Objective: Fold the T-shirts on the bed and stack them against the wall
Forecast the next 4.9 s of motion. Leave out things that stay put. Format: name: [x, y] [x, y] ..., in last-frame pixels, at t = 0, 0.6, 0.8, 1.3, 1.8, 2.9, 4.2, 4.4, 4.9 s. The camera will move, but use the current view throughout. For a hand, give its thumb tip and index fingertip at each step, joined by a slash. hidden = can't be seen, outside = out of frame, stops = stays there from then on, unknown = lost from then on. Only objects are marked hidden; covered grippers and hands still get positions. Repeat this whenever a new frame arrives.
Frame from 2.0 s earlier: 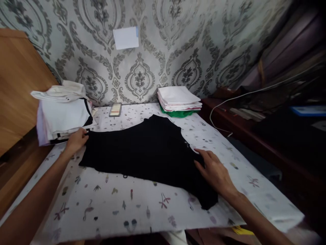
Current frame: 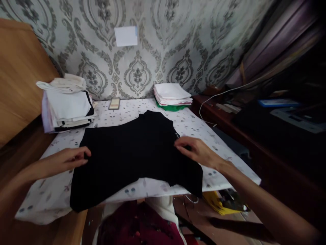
black T-shirt: [135, 153] [139, 155] [137, 154] [139, 146] [133, 144] [133, 141] [132, 148] [131, 149] [136, 147]
left hand: [84, 160]/[86, 155] [93, 131]/[94, 131] [92, 121]/[92, 123] [121, 127]/[122, 120] [89, 135]/[89, 131] [167, 166]/[176, 161] [102, 124]/[103, 126] [100, 125]/[102, 128] [103, 126]/[104, 124]
right hand: [177, 146]/[174, 148] [151, 115]/[152, 113] [154, 108]/[155, 106] [152, 112]/[149, 107] [172, 128]/[174, 121] [202, 170]/[194, 159] [166, 120]/[163, 118] [169, 133]/[164, 132] [164, 115]/[161, 116]

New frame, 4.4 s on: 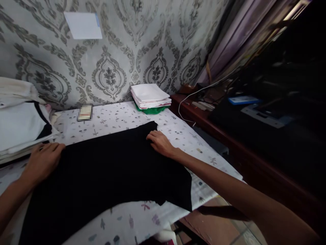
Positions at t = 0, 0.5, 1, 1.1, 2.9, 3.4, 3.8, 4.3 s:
black T-shirt: [110, 174] [115, 170] [118, 168] [115, 167] [112, 158] stops
left hand: [59, 151]/[65, 151] [64, 152]/[68, 146] [75, 151]/[73, 141] [74, 155]/[71, 144] [45, 178]/[44, 180] [45, 182]/[42, 182] [75, 174]/[73, 158] [65, 165]/[66, 156]
right hand: [153, 143]/[147, 142] [144, 123]/[142, 124] [141, 129]/[144, 122] [147, 133]/[148, 125] [169, 147]/[167, 141] [170, 151]/[168, 146] [141, 145]/[139, 135] [139, 147]/[137, 137]

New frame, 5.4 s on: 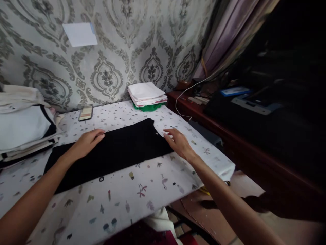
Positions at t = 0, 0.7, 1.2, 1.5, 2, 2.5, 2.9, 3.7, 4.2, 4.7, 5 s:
black T-shirt: [115, 150] [120, 149] [98, 155] [97, 156] [95, 157] stops
left hand: [104, 135]/[105, 133] [144, 120]/[146, 117] [110, 128]/[110, 127] [112, 131]/[110, 129] [110, 132]/[111, 130] [130, 135]/[129, 129] [131, 137]/[128, 129] [129, 136]/[128, 131] [128, 137]/[127, 132] [127, 136]/[123, 131] [122, 134]/[118, 130]
right hand: [164, 134]/[162, 131] [167, 142]/[172, 144] [117, 163]/[113, 165] [116, 164]/[114, 167] [110, 178]/[108, 169] [140, 161]/[136, 145] [148, 162]/[138, 150] [122, 121]/[128, 125] [127, 122]/[130, 126] [131, 149]/[136, 147] [124, 147]/[130, 144]

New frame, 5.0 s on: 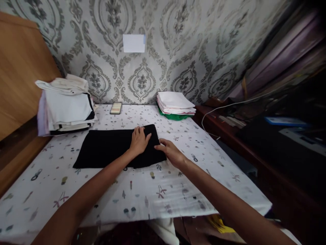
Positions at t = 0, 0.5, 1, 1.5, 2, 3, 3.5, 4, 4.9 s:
black T-shirt: [122, 148] [113, 148] [112, 149] [112, 149] [110, 148] [111, 148] [111, 148] [110, 148] [100, 147]
left hand: [149, 134]/[146, 130] [118, 119]/[126, 128] [119, 134]/[119, 133] [120, 134]/[121, 131] unknown
right hand: [154, 146]/[158, 146] [122, 143]/[125, 141] [122, 168]/[123, 151] [128, 161]/[127, 156] [126, 164]/[120, 154] [130, 162]/[120, 157] [130, 164]/[119, 158] [127, 163]/[117, 158] [99, 152]/[97, 147]

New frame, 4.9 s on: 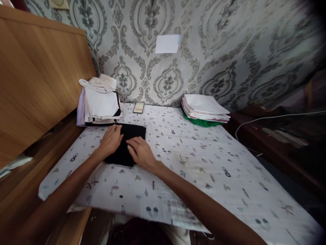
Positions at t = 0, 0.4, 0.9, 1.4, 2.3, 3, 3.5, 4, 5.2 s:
black T-shirt: [126, 143] [127, 144] [127, 143] [128, 146] [132, 152] [176, 208] [200, 183] [201, 160] [212, 99]
left hand: [123, 136]/[123, 129] [135, 148]/[136, 141] [127, 165]/[131, 158] [125, 155]/[123, 152] [122, 151]/[120, 145] [174, 191]/[184, 161] [190, 154]/[179, 152] [189, 143]/[180, 133] [190, 106]/[187, 103]
right hand: [126, 148]/[124, 142] [132, 132]/[134, 125] [135, 165]/[136, 161] [141, 162]/[140, 160] [145, 163]/[147, 163] [211, 183]/[192, 165] [228, 185]/[211, 161] unknown

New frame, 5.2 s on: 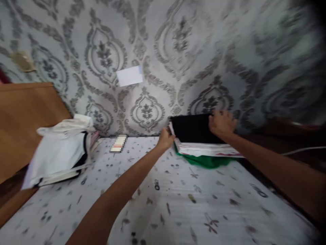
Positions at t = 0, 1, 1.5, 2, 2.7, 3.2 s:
cream top with lace trim: [80, 122] [80, 123] [81, 110] outside outside [123, 210]
left hand: [170, 139]/[168, 134] [61, 126]/[55, 127] [40, 90]/[36, 98] outside outside outside
right hand: [207, 120]/[208, 115] [168, 242]/[165, 226] [156, 244]/[158, 224] unknown

